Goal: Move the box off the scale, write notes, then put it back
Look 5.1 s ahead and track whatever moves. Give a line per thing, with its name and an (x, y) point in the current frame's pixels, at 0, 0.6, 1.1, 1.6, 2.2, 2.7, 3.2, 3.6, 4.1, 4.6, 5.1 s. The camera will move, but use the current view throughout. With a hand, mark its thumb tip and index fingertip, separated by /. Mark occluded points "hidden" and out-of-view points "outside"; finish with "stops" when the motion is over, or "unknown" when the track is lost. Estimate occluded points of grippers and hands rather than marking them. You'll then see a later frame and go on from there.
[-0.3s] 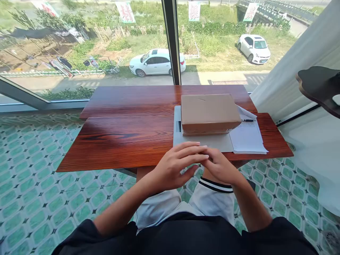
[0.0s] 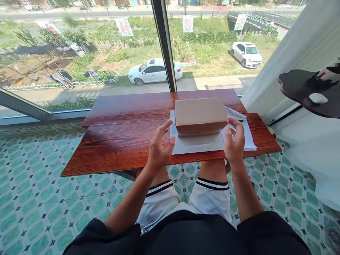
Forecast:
brown cardboard box: (200, 116) (200, 117) (194, 114) (158, 117) (138, 125) (138, 127) (141, 128) stops
left hand: (174, 137)/(171, 121) (178, 120)/(176, 113) (169, 121)/(170, 112) (123, 127)/(128, 117) (100, 140)/(105, 130) (101, 141)/(105, 132) (104, 141)/(108, 132) (106, 142)/(110, 133) (111, 141)/(99, 124) (184, 162)/(194, 149) (228, 178)/(244, 172)
right hand: (227, 127)/(227, 119) (227, 120)/(222, 115) (223, 118)/(219, 114) (185, 119)/(185, 116) (160, 126)/(163, 123) (158, 127)/(161, 124) (159, 128)/(163, 125) (160, 128)/(163, 126) (168, 127)/(169, 122) (216, 121)/(214, 123) (235, 117)/(234, 116)

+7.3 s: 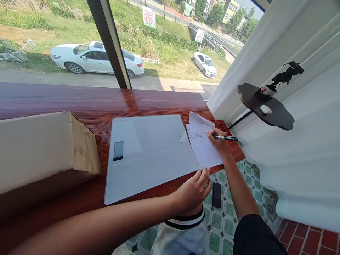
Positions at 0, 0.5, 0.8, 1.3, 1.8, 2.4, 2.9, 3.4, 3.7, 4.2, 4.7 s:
black pen: (224, 137) (222, 134) (221, 134) (221, 134) (222, 134) (221, 133) (221, 133) (229, 135) (216, 135) (207, 129) (205, 130)
right hand: (207, 131)/(213, 138) (206, 130)/(210, 138) (206, 131)/(209, 138) (206, 130)/(209, 138) (207, 129)/(209, 137) (206, 130)/(209, 137) (207, 130)/(209, 138) (218, 125)/(217, 132) (213, 126)/(216, 125) (212, 132)/(213, 127) (212, 131)/(211, 127)

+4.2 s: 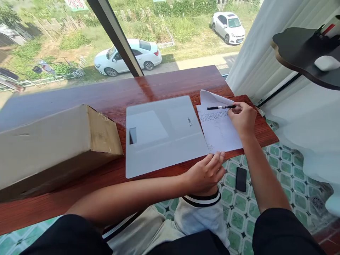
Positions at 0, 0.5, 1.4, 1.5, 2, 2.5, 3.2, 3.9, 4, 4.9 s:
brown cardboard box: (57, 149) (57, 149) (57, 149) (57, 149) (57, 149) (57, 149) (57, 149) (57, 149) (57, 149) (5, 165)
left hand: (220, 173)/(218, 166) (218, 173)/(219, 167) (177, 179)/(180, 176) (162, 174)/(165, 176) (104, 183)/(110, 184) (123, 172)/(118, 179) (91, 194)/(92, 192) outside outside outside
right hand: (230, 111)/(231, 105) (230, 110)/(230, 106) (232, 107)/(232, 109) (232, 107)/(231, 109) (232, 107)/(233, 110) (231, 108)/(234, 110) (203, 111)/(207, 115) (84, 146)/(106, 120) (81, 147)/(110, 121) (86, 147)/(99, 128)

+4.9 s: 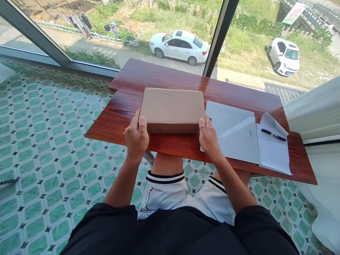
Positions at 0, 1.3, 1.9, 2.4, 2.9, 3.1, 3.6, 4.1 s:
brown cardboard box: (173, 110) (194, 101) (231, 106) (250, 114) (246, 117) (245, 119) stops
left hand: (141, 117)/(141, 107) (158, 110)/(158, 96) (200, 112)/(197, 97) (223, 117)/(217, 104) (222, 120)/(218, 108) (222, 120)/(217, 109) (223, 120)/(218, 110) (219, 118)/(218, 109)
right hand: (202, 119)/(199, 109) (232, 119)/(226, 105) (269, 127)/(260, 113) (288, 133)/(275, 121) (281, 134)/(269, 124) (282, 134)/(268, 126) (280, 135)/(267, 127) (283, 136)/(272, 126)

